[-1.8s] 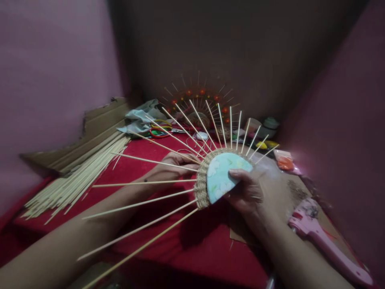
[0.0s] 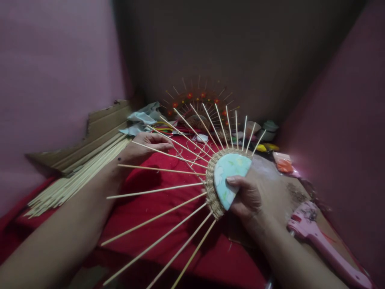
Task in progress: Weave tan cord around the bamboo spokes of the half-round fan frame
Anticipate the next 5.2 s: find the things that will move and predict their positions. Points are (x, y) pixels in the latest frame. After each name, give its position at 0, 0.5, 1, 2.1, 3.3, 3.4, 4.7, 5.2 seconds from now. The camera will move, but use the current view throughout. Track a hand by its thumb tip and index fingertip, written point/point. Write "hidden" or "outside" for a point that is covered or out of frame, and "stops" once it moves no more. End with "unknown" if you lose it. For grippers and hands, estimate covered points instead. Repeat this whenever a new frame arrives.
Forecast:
half-round fan frame with bamboo spokes: (227, 175) (228, 173) (228, 171) (224, 180) (222, 183) (222, 180) (228, 183) (225, 181)
tan cord: (188, 159) (184, 157) (182, 155) (197, 152) (196, 153) (194, 153) hidden hidden
left hand: (173, 146)/(175, 148) (162, 146)/(162, 148) (157, 136)/(157, 138) (191, 163)/(193, 165) (191, 155)/(190, 159) (185, 153)/(184, 154) unknown
right hand: (227, 182)/(223, 160) (227, 177)/(227, 157) (227, 176)/(231, 156) (226, 189)/(216, 166) (225, 194)/(212, 171) (223, 190)/(215, 167) (233, 196)/(221, 180) (226, 191)/(214, 172)

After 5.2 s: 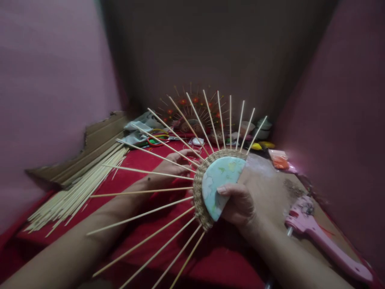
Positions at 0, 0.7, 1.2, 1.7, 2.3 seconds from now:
half-round fan frame with bamboo spokes: (218, 181) (213, 184) stops
tan cord: hidden (190, 152) (187, 154) (173, 161) (173, 160)
right hand: (219, 192)/(207, 173) (215, 195)/(202, 176) (212, 194)/(201, 176) (210, 193)/(197, 179) (213, 193)/(199, 181)

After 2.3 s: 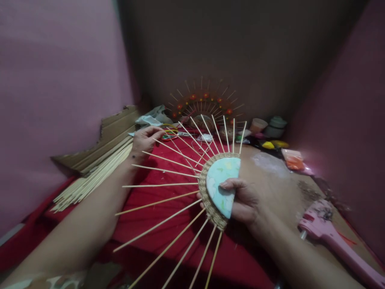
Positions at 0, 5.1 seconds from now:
half-round fan frame with bamboo spokes: (220, 181) (189, 162)
left hand: (165, 132)/(165, 133) (187, 158)/(194, 149)

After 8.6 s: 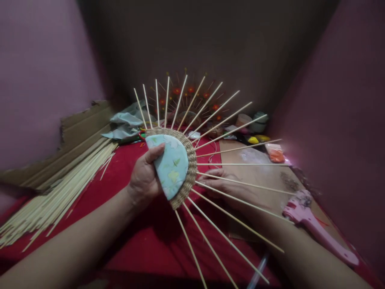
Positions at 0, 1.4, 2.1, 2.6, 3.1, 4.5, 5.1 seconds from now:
half-round fan frame with bamboo spokes: (172, 161) (139, 136) (137, 136) (142, 140) (158, 149) hidden (160, 140)
tan cord: (203, 157) (191, 147) (189, 146) (188, 152) (187, 158) (207, 174) (205, 162)
left hand: (165, 148)/(173, 142) (131, 126)/(135, 121) (129, 126)/(133, 121) (138, 132)/(143, 127) (155, 139)/(157, 134) unknown
right hand: (201, 183)/(201, 184) (220, 168)/(215, 165) (219, 169)/(215, 168) unknown

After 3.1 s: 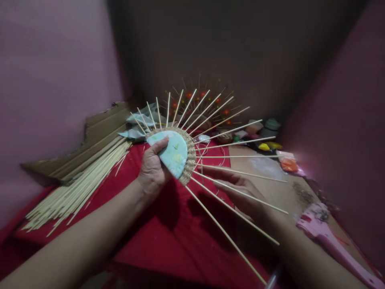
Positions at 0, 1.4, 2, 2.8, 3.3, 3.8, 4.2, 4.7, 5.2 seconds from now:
half-round fan frame with bamboo spokes: (172, 149) hidden (174, 141) (155, 128) (159, 131) (166, 134) (166, 135) (174, 141) (169, 139)
tan cord: (201, 161) (220, 177) (218, 166) (210, 151) (203, 165) (205, 154) (205, 154) (210, 166) (215, 160)
right hand: (216, 178)/(206, 167) (223, 174)/(219, 176) (229, 176)/(227, 172) (235, 170)/(232, 165) (217, 189)/(207, 184) (213, 187)/(208, 171) (213, 180)/(208, 172) (202, 185)/(198, 174) (221, 173)/(217, 170)

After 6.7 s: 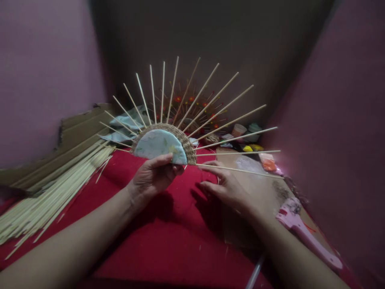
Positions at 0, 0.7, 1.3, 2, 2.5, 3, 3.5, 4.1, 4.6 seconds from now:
half-round fan frame with bamboo spokes: (161, 144) (169, 155) (160, 151) stops
tan cord: (203, 165) (205, 171) (204, 172) (204, 172) (205, 172) (206, 171) (208, 169) (210, 169) (204, 170)
left hand: (174, 157)/(173, 148) (187, 166)/(185, 163) (185, 162)/(183, 162) (188, 168)/(189, 167) (188, 167)/(188, 167) (185, 166)/(185, 164) (184, 163)/(183, 163) (180, 160)/(179, 158) (180, 159)/(179, 157)
right hand: (202, 182)/(197, 174) (199, 173)/(196, 173) (200, 178)/(199, 182) (212, 171)/(209, 174) (213, 170)/(212, 175) (214, 169)/(214, 174) (220, 167)/(218, 170) (227, 168)/(230, 173) (210, 177)/(205, 161)

